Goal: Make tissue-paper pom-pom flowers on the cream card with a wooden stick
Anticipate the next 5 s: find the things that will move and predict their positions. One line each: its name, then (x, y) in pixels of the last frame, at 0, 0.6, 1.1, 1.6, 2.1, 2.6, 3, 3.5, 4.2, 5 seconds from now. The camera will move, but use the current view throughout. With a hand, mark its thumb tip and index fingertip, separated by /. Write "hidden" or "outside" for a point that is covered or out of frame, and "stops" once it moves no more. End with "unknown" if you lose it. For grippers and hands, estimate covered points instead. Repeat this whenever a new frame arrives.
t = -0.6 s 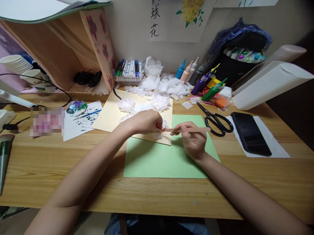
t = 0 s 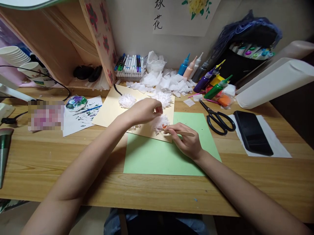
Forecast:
wooden stick: (179, 132) (175, 133) (180, 137) (186, 134) (195, 130) (189, 129) (184, 126) (179, 127) (185, 125) (201, 115)
white tissue piece: hidden hidden hidden (143, 107) (156, 115) (164, 129) (165, 127) (163, 126) hidden hidden
white tissue piece: hidden hidden hidden hidden hidden hidden hidden hidden (143, 107) (171, 132)
left hand: (157, 114)/(160, 115) (148, 112)/(155, 112) (146, 113)/(155, 112) (144, 111)/(144, 104) (158, 111)/(156, 112) (165, 124)/(166, 126) (162, 112)/(160, 116) (153, 110)/(155, 112) (144, 112)/(143, 107) (171, 127)/(170, 130)
right hand: (170, 131)/(164, 132) (166, 132)/(160, 132) (170, 133)/(163, 135) (176, 129)/(171, 134) (185, 125)/(178, 130) (180, 125)/(174, 130) (175, 123)/(170, 127) (170, 124)/(166, 128) (182, 114)/(181, 128) (204, 104)/(194, 118)

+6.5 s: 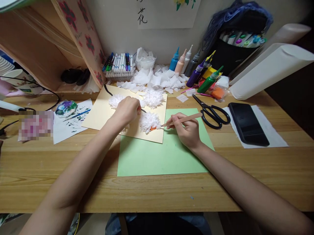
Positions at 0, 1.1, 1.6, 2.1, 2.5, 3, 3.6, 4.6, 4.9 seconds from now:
wooden stick: (182, 120) (174, 125) (187, 118) (186, 121) (187, 121) (196, 127) (176, 129) (179, 130) (174, 131)
white tissue piece: hidden hidden hidden (134, 104) (133, 104) (154, 128) (156, 129) stops
left hand: (133, 112)/(138, 113) (135, 111)/(138, 112) (132, 105)/(134, 106) (133, 106)/(131, 102) (129, 98)/(132, 100) (151, 125)/(154, 128) (155, 124)/(155, 128) (132, 112)/(137, 112) (134, 111)/(137, 111)
right hand: (173, 117)/(168, 127) (162, 125)/(160, 128) (179, 113)/(172, 121) (177, 117)/(170, 125) (178, 116)/(172, 124) (187, 119)/(177, 128) (165, 126)/(161, 131) (169, 126)/(165, 132) (164, 127)/(161, 132)

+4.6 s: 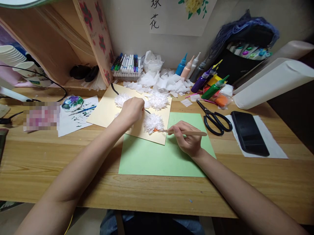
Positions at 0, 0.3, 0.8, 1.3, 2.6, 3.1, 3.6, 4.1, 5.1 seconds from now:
wooden stick: (184, 133) (179, 133) (178, 123) (191, 124) (181, 131) (188, 137) (184, 131) (185, 133) (187, 124)
white tissue piece: hidden hidden hidden (144, 105) (158, 135) (161, 135) (161, 133) (153, 118) (158, 118)
left hand: (138, 111)/(141, 112) (139, 111)/(142, 111) (138, 111)/(141, 112) (142, 107)/(140, 105) (159, 130)/(158, 132) (159, 126)/(159, 129) (160, 126)/(158, 128) (154, 113)/(152, 114) (156, 117)/(153, 118)
right hand: (173, 128)/(169, 134) (168, 129)/(165, 133) (166, 121)/(164, 127) (182, 118)/(176, 127) (170, 127)/(166, 132) (176, 131)/(171, 137) (172, 127)/(168, 132) (173, 127)/(169, 133) (179, 120)/(179, 131)

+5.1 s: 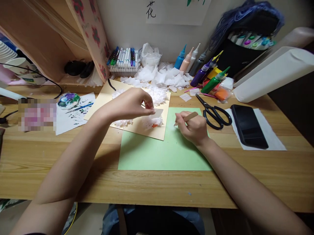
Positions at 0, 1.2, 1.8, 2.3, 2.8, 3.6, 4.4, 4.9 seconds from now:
wooden stick: (186, 119) (175, 127) (177, 128) (190, 124) (190, 122) (195, 130) (171, 127) (179, 121)
white tissue piece: (156, 114) (159, 127) (159, 126) hidden hidden hidden hidden hidden
white tissue piece: hidden hidden hidden hidden (139, 102) (156, 129) (153, 127) hidden
left hand: (154, 112)/(151, 113) (136, 104)/(137, 104) (134, 108)/(136, 110) (132, 103)/(135, 104) (133, 104)/(134, 105) (151, 124)/(151, 127) (136, 111)/(138, 111) (136, 113)/(137, 113)
right hand: (177, 115)/(178, 126) (162, 124)/(162, 128) (165, 124)/(162, 129) (176, 119)/(172, 124) (178, 118)/(173, 126) (181, 123)/(174, 131) (158, 126)/(156, 129) (166, 119)/(162, 125)

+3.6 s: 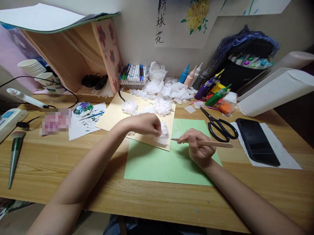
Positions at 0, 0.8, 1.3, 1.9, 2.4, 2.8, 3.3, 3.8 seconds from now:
wooden stick: (202, 142) (177, 137) (186, 133) (190, 136) (192, 136) (185, 135) (186, 132) (183, 142)
white tissue piece: hidden hidden hidden (147, 111) (149, 115) (159, 142) (161, 147) (165, 141)
left hand: (158, 134)/(158, 137) (144, 120)/(145, 121) (144, 122)/(145, 123) (141, 112)/(142, 112) (147, 114)/(150, 113) (158, 140)/(162, 141) (160, 142)/(161, 144) (163, 134)/(163, 136)
right hand: (187, 135)/(180, 142) (165, 136)/(163, 139) (173, 130)/(168, 136) (177, 132)/(172, 137) (179, 132)/(173, 137) (173, 132)/(169, 138) (174, 130)/(169, 134) (170, 137)/(166, 140)

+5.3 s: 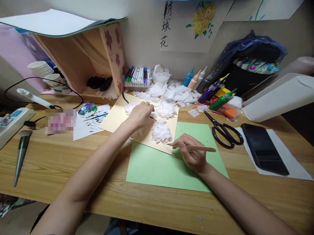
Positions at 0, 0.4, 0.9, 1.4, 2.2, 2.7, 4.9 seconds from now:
wooden stick: (191, 148) (192, 147) (186, 142) (203, 148) (187, 143) (184, 142) (192, 144)
white tissue piece: hidden (152, 114) (156, 143) (166, 145) (167, 142) hidden hidden
left hand: (152, 118)/(152, 112) (149, 110)/(149, 113) (156, 140)/(156, 143) (164, 139)/(164, 144) (152, 126)/(154, 128) (148, 128)/(150, 127) (147, 127)/(149, 127)
right hand: (178, 142)/(173, 147) (179, 142)/(173, 147) (173, 138)/(170, 145) (187, 140)/(180, 147) (174, 139)/(170, 142) (170, 139)/(167, 142) (178, 139)/(173, 143)

